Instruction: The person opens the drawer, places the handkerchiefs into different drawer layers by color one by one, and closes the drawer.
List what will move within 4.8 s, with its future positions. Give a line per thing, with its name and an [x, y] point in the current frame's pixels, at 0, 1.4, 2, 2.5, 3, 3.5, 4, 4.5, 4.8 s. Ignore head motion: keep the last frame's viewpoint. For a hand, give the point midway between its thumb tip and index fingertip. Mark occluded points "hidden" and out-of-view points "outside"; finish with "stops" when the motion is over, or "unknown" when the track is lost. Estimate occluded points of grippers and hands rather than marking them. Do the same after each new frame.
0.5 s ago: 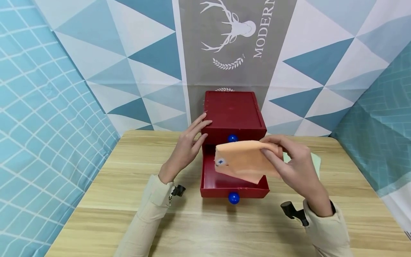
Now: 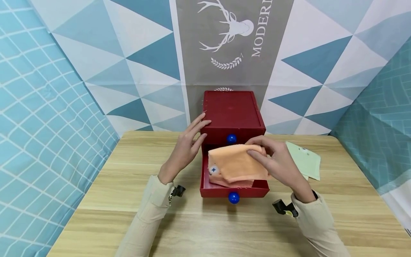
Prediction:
right hand: [245, 151] [241, 154] [251, 152] [241, 167] [234, 218] [222, 214] [224, 208] [224, 206] [223, 203]

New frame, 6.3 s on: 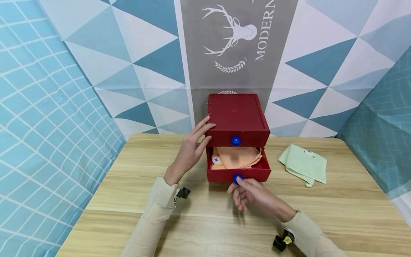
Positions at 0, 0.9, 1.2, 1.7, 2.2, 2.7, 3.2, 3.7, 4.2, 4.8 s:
red drawer with blue knob: [238, 174] [236, 164] [236, 161] [235, 154] stops
red drawer with blue knob: hidden hidden hidden [229, 166] [229, 166] [229, 166] [232, 165] [231, 166] [232, 171] [233, 177]
right hand: [230, 189] [228, 176] [228, 172] [227, 164] [228, 163] [234, 171] [226, 171] [226, 173] [227, 181] [228, 188]

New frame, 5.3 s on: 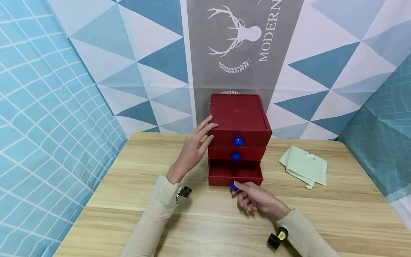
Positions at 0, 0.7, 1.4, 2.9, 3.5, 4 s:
red drawer with blue knob: [235, 181] [236, 191] hidden [237, 214] stops
right hand: [230, 192] [232, 202] unknown

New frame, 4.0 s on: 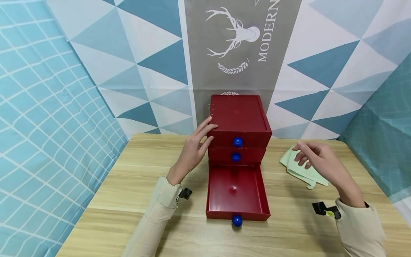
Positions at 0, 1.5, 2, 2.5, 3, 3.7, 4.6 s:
right hand: [294, 149] [305, 157] [305, 164] [305, 163] [304, 158] [306, 152] [307, 148]

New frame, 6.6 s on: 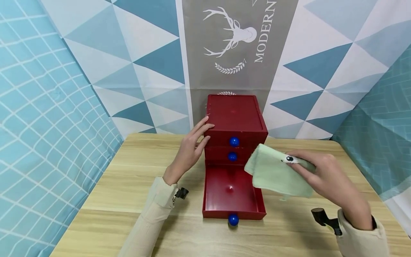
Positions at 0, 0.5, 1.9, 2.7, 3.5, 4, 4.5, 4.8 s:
light green handkerchief: [279, 171] [256, 176] [230, 189] [227, 189] stops
right hand: [285, 163] [265, 171] [230, 181] [225, 179] [233, 185] [238, 212] [227, 242] [224, 241]

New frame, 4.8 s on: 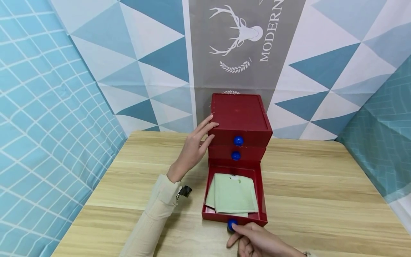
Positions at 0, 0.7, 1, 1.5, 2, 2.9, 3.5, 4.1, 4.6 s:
red drawer with blue knob: [234, 218] [236, 213] [237, 208] [236, 200] [236, 192] [235, 177] [234, 169] [234, 165] [234, 164]
right hand: [227, 240] [230, 226] [231, 221] [231, 211] [231, 203] [230, 186] [229, 178] [229, 175] [229, 173]

